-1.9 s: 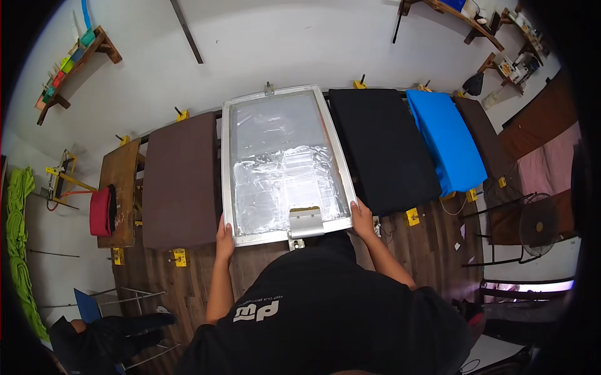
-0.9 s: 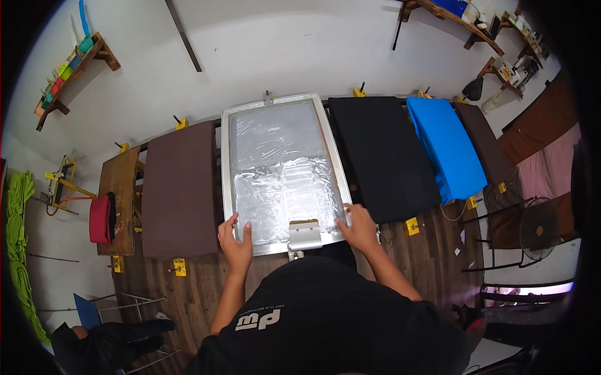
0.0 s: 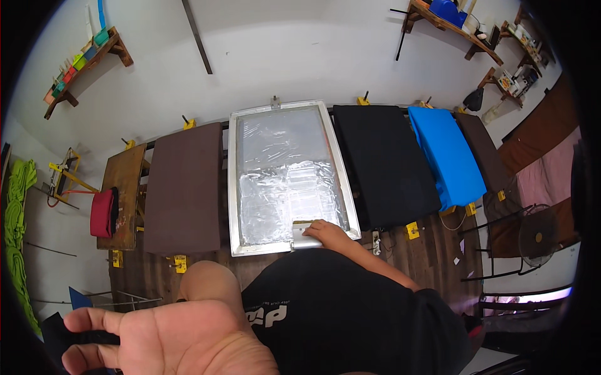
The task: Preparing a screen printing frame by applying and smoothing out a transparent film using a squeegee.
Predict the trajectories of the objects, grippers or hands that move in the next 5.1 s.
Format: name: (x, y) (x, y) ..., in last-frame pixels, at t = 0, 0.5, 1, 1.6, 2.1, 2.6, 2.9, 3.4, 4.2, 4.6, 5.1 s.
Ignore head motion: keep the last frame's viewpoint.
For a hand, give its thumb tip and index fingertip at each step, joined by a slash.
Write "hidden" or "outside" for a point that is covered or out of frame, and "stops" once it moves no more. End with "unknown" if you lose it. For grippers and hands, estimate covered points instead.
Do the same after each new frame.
metal-handled squeegee: (306, 233) (306, 233) (305, 232) (301, 212) (305, 204) (306, 228) (306, 210) (302, 194) (305, 225) (302, 196) (306, 216)
right hand: (317, 245)/(307, 234) (315, 248)/(306, 233) (315, 247)/(306, 232) (309, 217)/(309, 207) (311, 210)/(311, 205) (311, 230)/(311, 223) (310, 217)/(311, 210) (308, 200)/(307, 195) (311, 221)/(309, 216) (309, 200)/(307, 197) (315, 221)/(313, 217)

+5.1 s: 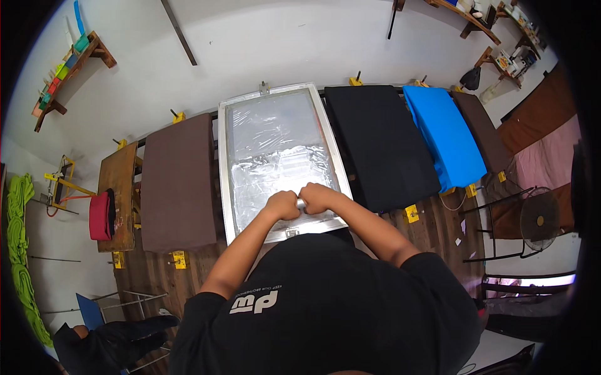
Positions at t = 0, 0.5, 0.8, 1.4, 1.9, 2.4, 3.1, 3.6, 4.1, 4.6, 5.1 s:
metal-handled squeegee: (300, 203) (302, 214) (295, 186) (298, 187) (296, 187) (301, 208) (296, 189) (303, 217) (303, 214) (297, 182) (304, 214)
left hand: (295, 211)/(293, 207) (295, 217)/(295, 212) (291, 194)/(290, 189) (292, 194)/(291, 189) (291, 195)/(290, 192) (294, 216)/(294, 212) (291, 197)/(290, 193) (294, 222)/(295, 217) (295, 213)/(295, 207) (290, 189)/(289, 185) (295, 220)/(295, 216)
right hand: (310, 209)/(308, 204) (311, 216)/(308, 212) (303, 192)/(300, 188) (306, 192)/(302, 187) (305, 192)/(303, 188) (309, 213)/(309, 209) (306, 194)/(304, 190) (312, 219)/(309, 215) (308, 211)/(306, 207) (305, 185)/(303, 182) (312, 217)/(311, 213)

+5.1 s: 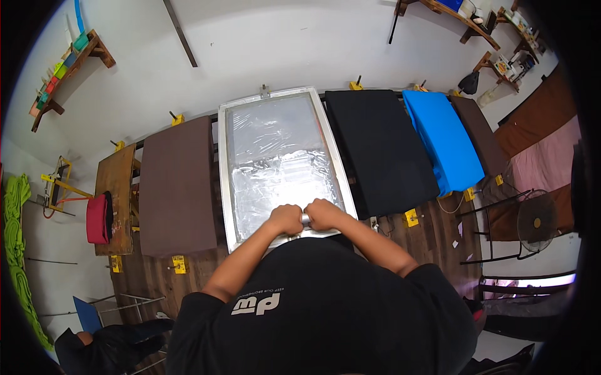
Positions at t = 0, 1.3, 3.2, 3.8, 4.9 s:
metal-handled squeegee: (305, 218) (305, 221) (305, 223) (303, 216) (298, 191)
left hand: (296, 224)/(296, 220) (295, 226)/(296, 222) (300, 223)/(297, 218) (297, 220)/(294, 216) (294, 199)/(291, 196)
right hand: (314, 221)/(312, 217) (313, 222)/(312, 219) (311, 220)/(310, 217) (311, 217)/(310, 214) (306, 195)/(304, 192)

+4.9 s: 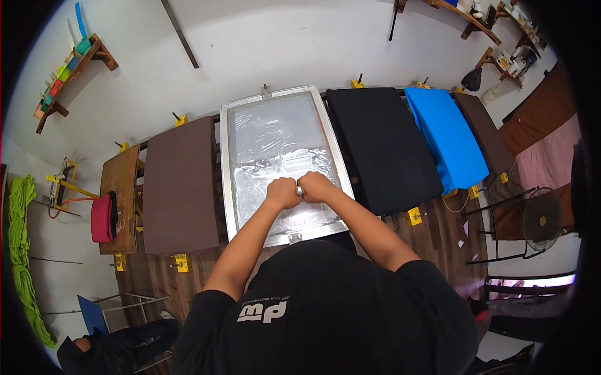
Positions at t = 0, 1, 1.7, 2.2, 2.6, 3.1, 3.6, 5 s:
metal-handled squeegee: (300, 190) (307, 218) (305, 210) (308, 222) (303, 199) (301, 191) (303, 202) (301, 193)
left hand: (295, 199)/(292, 196) (300, 223)/(297, 220) (300, 218)/(295, 214) (300, 226)/(298, 223) (297, 205)/(295, 202) (296, 201)/(293, 198) (297, 209)/(294, 207) (295, 203)/(292, 199)
right hand: (307, 195)/(305, 191) (315, 220)/(313, 216) (312, 216)/(311, 211) (314, 222)/(312, 218) (311, 202)/(308, 198) (310, 197)/(308, 194) (311, 205)/(309, 202) (310, 199)/(307, 196)

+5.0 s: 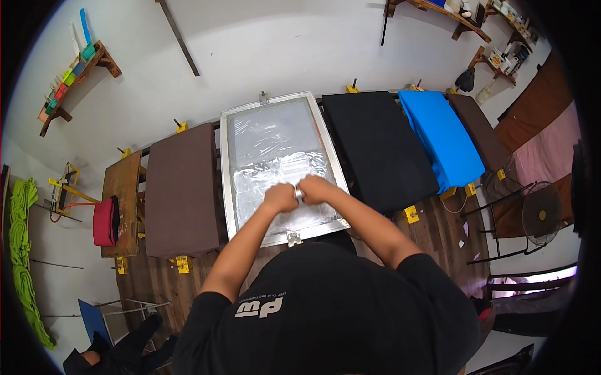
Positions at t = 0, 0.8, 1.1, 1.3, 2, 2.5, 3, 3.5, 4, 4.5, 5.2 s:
metal-handled squeegee: (299, 194) (304, 222) (300, 197) (301, 205) (296, 193) (305, 224) (282, 196) (272, 188) stops
left hand: (292, 203)/(290, 200) (298, 230)/(295, 226) (295, 208)/(291, 207) (295, 207)/(294, 202) (290, 199)/(288, 196) (298, 230)/(295, 226) (282, 201)/(281, 201) (264, 190)/(280, 188) (266, 189)/(282, 195) (267, 187)/(280, 195) (263, 185)/(277, 194)
right hand: (307, 199)/(305, 196) (312, 225)/(311, 222) (308, 203)/(306, 200) (305, 205)/(303, 200) (305, 194)/(302, 191) (311, 227)/(311, 221) (327, 194)/(332, 183) (331, 208)/(332, 202) (309, 210)/(307, 202) (297, 211)/(293, 196) (294, 210)/(293, 197)

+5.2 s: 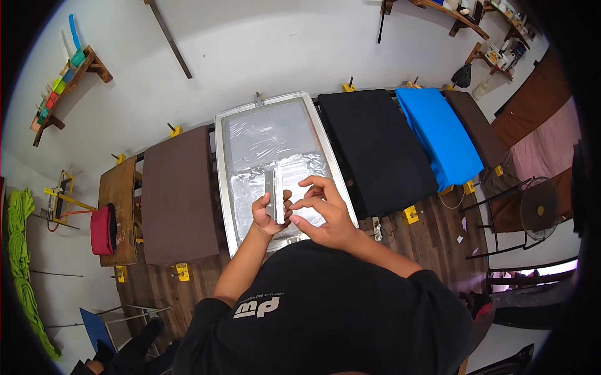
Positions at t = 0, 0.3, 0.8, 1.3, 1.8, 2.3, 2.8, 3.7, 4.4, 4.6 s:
metal-handled squeegee: (274, 194) (276, 196) (276, 198) (256, 206) (255, 209) (261, 207) (257, 210) (266, 208) stops
left hand: (262, 192)/(276, 201) (263, 194)/(285, 196) (263, 196)/(288, 194) (246, 204)/(260, 211) (244, 209)/(262, 211) (249, 207)/(270, 205) (250, 211)/(262, 205) (259, 211)/(272, 204) stops
right hand: (295, 219)/(295, 207) (294, 213)/(291, 205) (296, 212)/(296, 207) (326, 176)/(322, 173) (324, 173)/(319, 165) (323, 178)/(324, 171) (338, 161)/(330, 160) (330, 196)/(332, 187) (333, 201)/(336, 197) (334, 191)/(336, 185)

